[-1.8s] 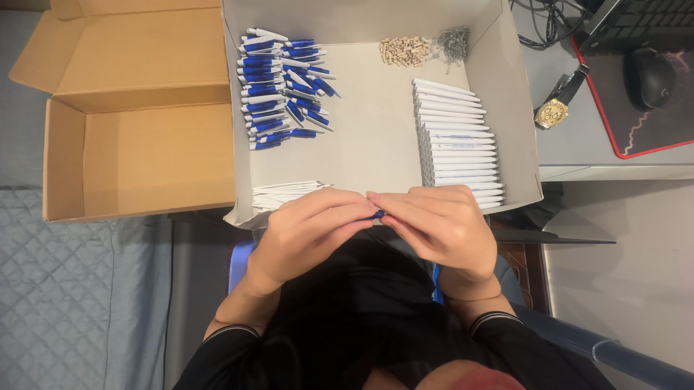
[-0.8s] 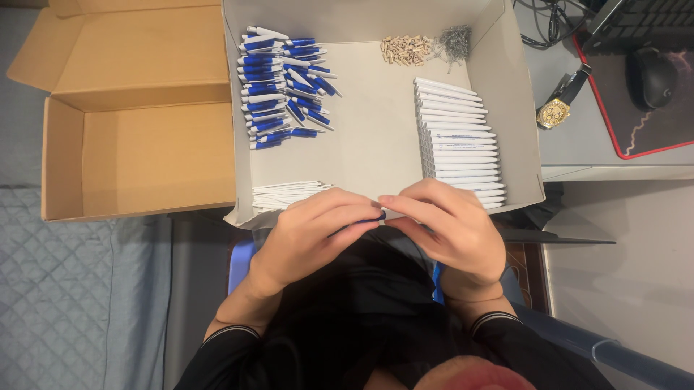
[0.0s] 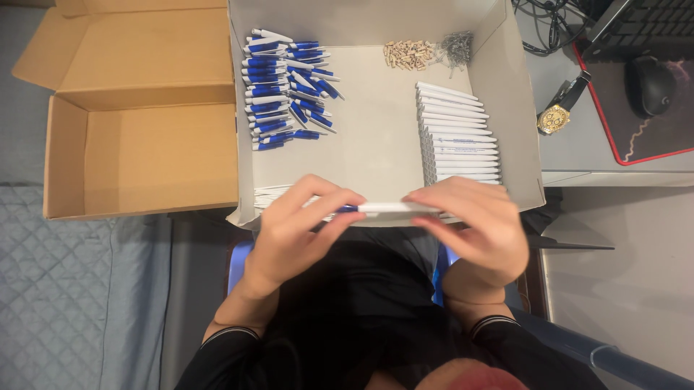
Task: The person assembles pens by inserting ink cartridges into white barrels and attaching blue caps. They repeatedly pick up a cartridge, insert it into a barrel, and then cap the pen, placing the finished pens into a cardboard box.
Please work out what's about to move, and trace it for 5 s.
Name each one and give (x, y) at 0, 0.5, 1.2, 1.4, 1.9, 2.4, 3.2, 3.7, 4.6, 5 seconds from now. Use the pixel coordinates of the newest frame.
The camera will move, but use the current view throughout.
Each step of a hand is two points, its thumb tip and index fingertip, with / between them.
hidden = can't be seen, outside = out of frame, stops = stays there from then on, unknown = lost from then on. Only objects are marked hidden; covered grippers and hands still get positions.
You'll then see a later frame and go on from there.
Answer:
left hand: (358, 211)/(363, 199) (358, 215)/(355, 201) (360, 217)/(364, 207) (362, 217)/(366, 207) (356, 213)/(357, 197) (352, 214)/(356, 199) (361, 216)/(365, 198) (366, 219)/(369, 204) (338, 203)/(356, 194) (344, 204)/(360, 194)
right hand: (410, 215)/(409, 199) (436, 197)/(434, 199) (459, 206)/(449, 227) (463, 204)/(459, 234) (436, 200)/(437, 189) (431, 206)/(427, 204) (431, 218)/(420, 215) (447, 212)/(434, 230) (435, 203)/(423, 198) (436, 206)/(424, 198)

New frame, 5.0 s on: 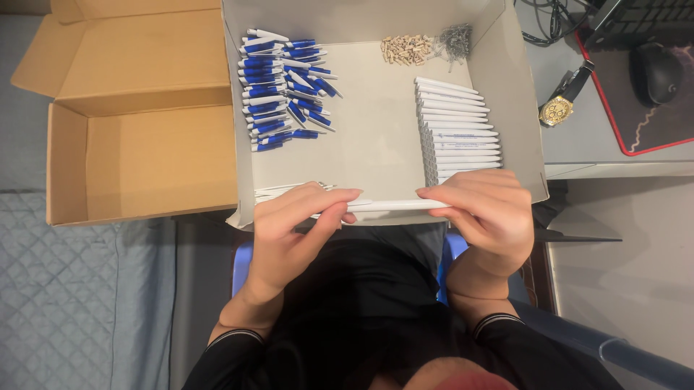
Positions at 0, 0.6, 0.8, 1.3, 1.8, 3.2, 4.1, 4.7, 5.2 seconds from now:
white pen with blue cap: (388, 205) (396, 207) (397, 210) (396, 209) (399, 197) (129, 221) (213, 144) (224, 126) (224, 126)
left hand: (343, 203)/(359, 193) (361, 211)/(366, 191) (358, 205)/(371, 204) (355, 204)/(372, 206) (353, 222)/(362, 194) (86, 185)/(47, 158) (209, 111)/(201, 103) (194, 82)/(205, 80) (299, 166)/(287, 163)
right hand: (437, 202)/(425, 195) (453, 210)/(442, 216) (459, 207)/(449, 228) (468, 198)/(452, 231) (446, 183)/(442, 181) (449, 178)/(434, 190) (569, 362)/(547, 356) (563, 356)/(541, 348) (490, 136)/(547, 159)

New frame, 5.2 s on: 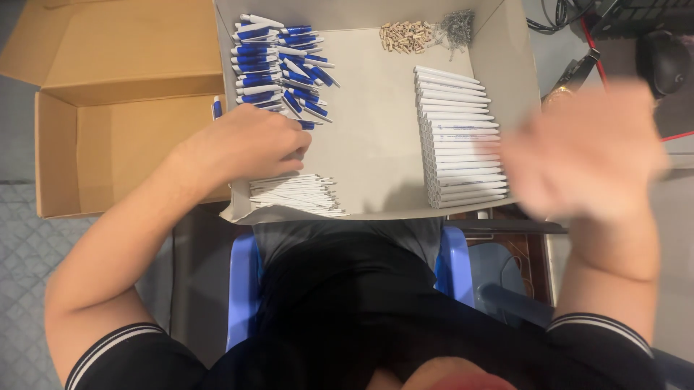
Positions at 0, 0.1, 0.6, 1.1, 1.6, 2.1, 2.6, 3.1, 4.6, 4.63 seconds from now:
thin white ink cartridge: hidden hidden hidden hidden hidden hidden (324, 162) (364, 144) (368, 152) (377, 148)
small metal spring: hidden hidden hidden hidden (435, 45) (427, 68) (415, 99) (400, 142) (385, 146) (385, 145)
left hand: (297, 159)/(285, 157) (291, 166)/(285, 162) (281, 162)/(277, 171) (278, 162)/(274, 174) (286, 164)/(276, 174) (280, 171)/(272, 178) (302, 158)/(295, 157) (338, 142)/(335, 135) (325, 162)/(365, 141) (319, 161)/(367, 141)
right hand: (495, 130)/(554, 155) (520, 61)/(469, 73) (474, 41)/(467, 46) (468, 40)/(463, 42) (449, 50)/(466, 40) (426, 99)/(443, 94) (409, 120)/(432, 118) (410, 139)/(421, 139) (381, 148)/(391, 122) (386, 144)/(395, 116)

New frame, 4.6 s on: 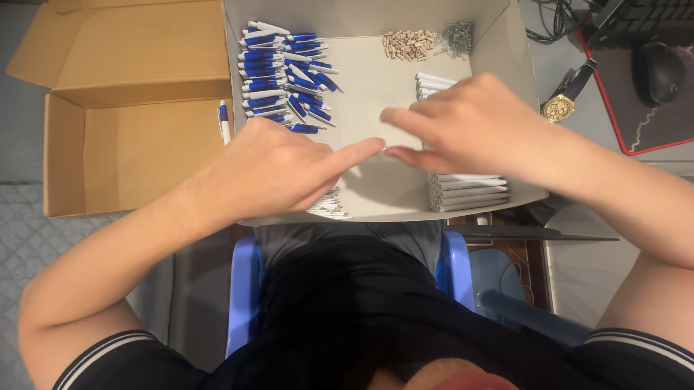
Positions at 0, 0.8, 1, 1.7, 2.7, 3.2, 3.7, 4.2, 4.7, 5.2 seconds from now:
thin white ink cartridge: (380, 152) (365, 156) (363, 156) (358, 159) (356, 148) (362, 156) hidden hidden hidden hidden
small metal spring: (387, 148) (371, 155) (370, 155) (363, 158) (364, 146) (369, 155) hidden hidden hidden hidden
white pen barrel: hidden (436, 66) (436, 69) (445, 76) (431, 115) (407, 159) (381, 172) (379, 179) (370, 176) (378, 179)
left hand: (323, 164)/(370, 144) (302, 160)/(346, 153) (305, 158)/(345, 154) (300, 158)/(338, 156) (313, 140)/(331, 148) (325, 146)/(341, 152) (362, 182)/(361, 161) (361, 177)/(333, 176) (365, 176)/(343, 172) (372, 178)/(349, 176)
right hand: (388, 148)/(397, 121) (449, 87)/(457, 90) (457, 66)/(465, 68) (456, 81)/(454, 78) (429, 107)/(464, 120) (403, 156)/(441, 154) (387, 174)/(424, 166) (408, 78)/(433, 85) (414, 42)/(425, 42) (397, 48)/(402, 47)

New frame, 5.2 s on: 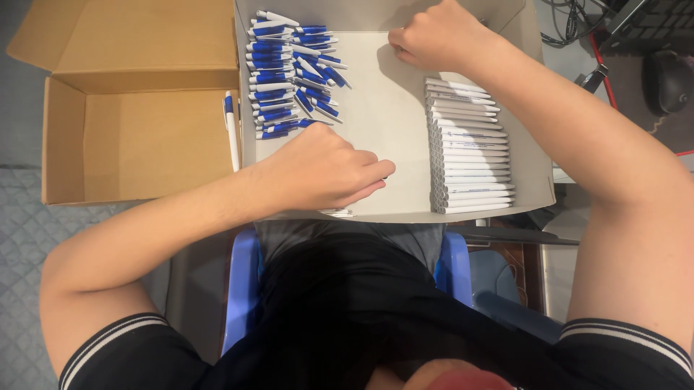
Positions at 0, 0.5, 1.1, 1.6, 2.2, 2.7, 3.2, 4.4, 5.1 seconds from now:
white pen barrel: (385, 178) (384, 175) (376, 178) (374, 179) (373, 179) (374, 180) hidden (411, 151) (413, 160)
small beige plastic pen insert: hidden (398, 33) (384, 172) hidden hidden hidden hidden hidden hidden
blue pen cap with white clip: (316, 125) (316, 125) (316, 125) (316, 125) (316, 125) (316, 125) (319, 126) (384, 151) (390, 163)
left hand: (379, 176)/(356, 174) (379, 175)/(361, 173) (379, 185)/(351, 177) (371, 184)/(363, 179) (371, 185)/(363, 178) (312, 95)/(301, 103) (300, 119)/(295, 117) (364, 145)/(344, 145) (374, 157)/(364, 148)
right hand: (406, 45)/(412, 44) (413, 26)/(407, 24) (408, 163)/(392, 169) (392, 180)/(404, 181) (390, 180)/(398, 180) (395, 175)/(372, 171) (390, 185)/(379, 180) (410, 161)/(396, 137) (408, 162)/(396, 149)

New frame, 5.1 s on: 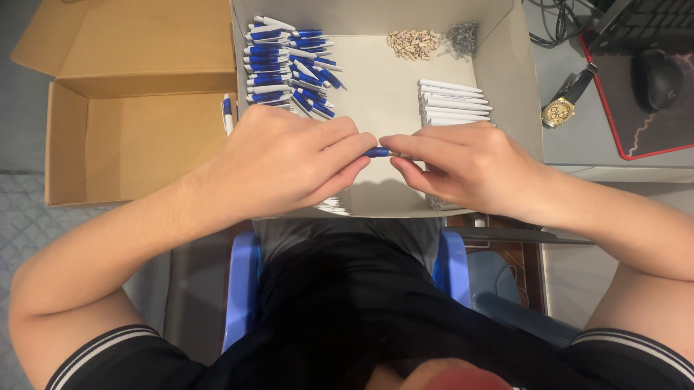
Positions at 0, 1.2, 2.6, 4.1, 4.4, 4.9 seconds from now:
white pen barrel: (403, 155) (404, 188) (407, 200) (408, 195) (405, 202) (411, 201)
blue pen cap with white clip: (376, 153) (352, 191) (329, 208) (334, 204) (337, 212) (343, 205)
left hand: (365, 152)/(355, 143) (357, 199)/(358, 184) (353, 210)/(349, 200) (352, 208)/(346, 196) (347, 212)/(335, 220) (358, 211)/(355, 199)
right hand: (399, 158)/(387, 144) (411, 211)/(395, 168) (440, 199)/(438, 187) (435, 198)/(446, 181) (444, 196)/(444, 192) (456, 193)/(447, 206)

